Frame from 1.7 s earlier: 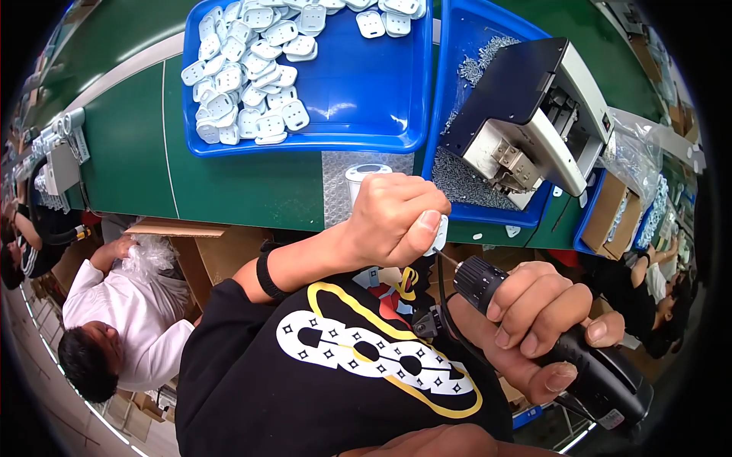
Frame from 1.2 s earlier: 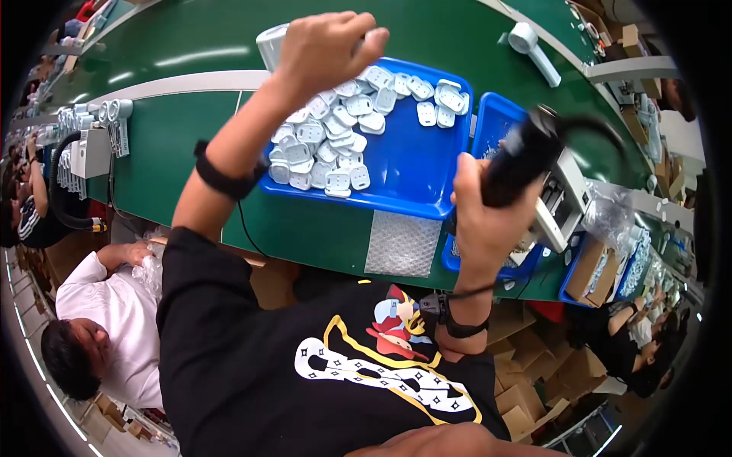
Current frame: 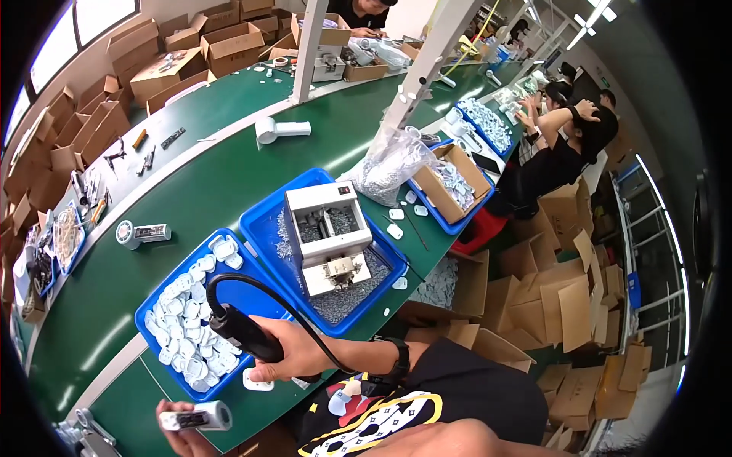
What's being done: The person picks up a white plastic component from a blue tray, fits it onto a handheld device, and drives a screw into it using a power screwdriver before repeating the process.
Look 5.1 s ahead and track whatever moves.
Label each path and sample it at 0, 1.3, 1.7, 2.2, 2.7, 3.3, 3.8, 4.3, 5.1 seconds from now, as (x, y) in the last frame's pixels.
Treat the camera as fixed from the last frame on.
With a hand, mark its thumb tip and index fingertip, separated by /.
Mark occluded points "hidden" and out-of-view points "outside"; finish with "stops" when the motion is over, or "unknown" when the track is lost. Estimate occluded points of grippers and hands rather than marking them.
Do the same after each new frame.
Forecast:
black power screwdriver: (246, 334) (370, 252) (401, 301) (397, 285) (359, 288) (377, 248) (366, 276) (369, 276) (226, 315)
white handheld device: (197, 418) (294, 341) (296, 342) (296, 343) (293, 342) (297, 338) (291, 335) (293, 347) (119, 259)
small white plastic end cap: (258, 380) (336, 339) (334, 337) (337, 336) (340, 335) (342, 335) (342, 338) (341, 335) hidden
left hand: (177, 424)/(163, 405) (356, 355)/(329, 327) (356, 351)/(328, 323) (358, 354)/(330, 323) (361, 351)/(333, 321) (362, 353)/(333, 323) (362, 353)/(334, 326) (360, 348)/(331, 322) (128, 284)/(114, 270)
right hand: (251, 377)/(241, 343) (357, 251)/(364, 223) (444, 288)/(405, 245) (423, 275)/(398, 239) (388, 284)/(356, 257) (361, 242)/(363, 222) (394, 262)/(364, 239) (388, 260)/(363, 234) (250, 331)/(236, 304)

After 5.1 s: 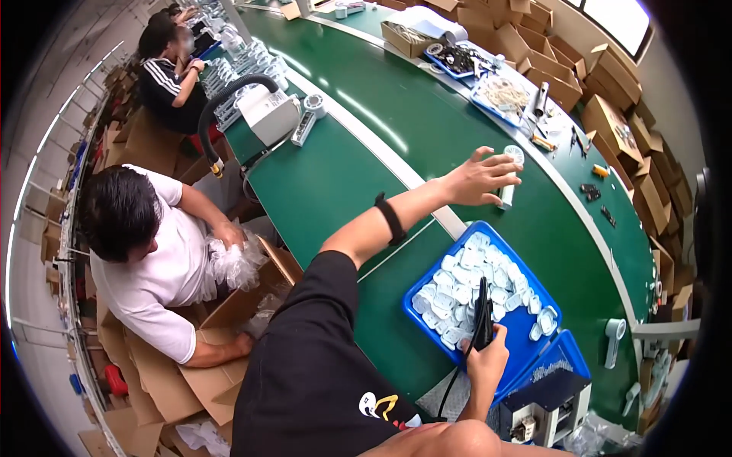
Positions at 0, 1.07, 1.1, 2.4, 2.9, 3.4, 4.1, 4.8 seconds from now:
black power screwdriver: (483, 318) (510, 413) (506, 418) outside outside (557, 456) outside outside
white handheld device: (510, 177) (557, 235) stops
white handheld device: (308, 119) (469, 405) (471, 417) (492, 412) stops
small white plastic end cap: hidden (476, 418) (470, 426) (480, 428) stops
left hand: (495, 195)/(509, 179) (470, 388)/(485, 364) (468, 404)/(484, 378) (470, 448)/(488, 416) stops
right hand: (468, 343)/(494, 329) (490, 413)/(522, 379) (486, 416)/(518, 384) outside outside/(571, 456) outside/(572, 454) outside outside

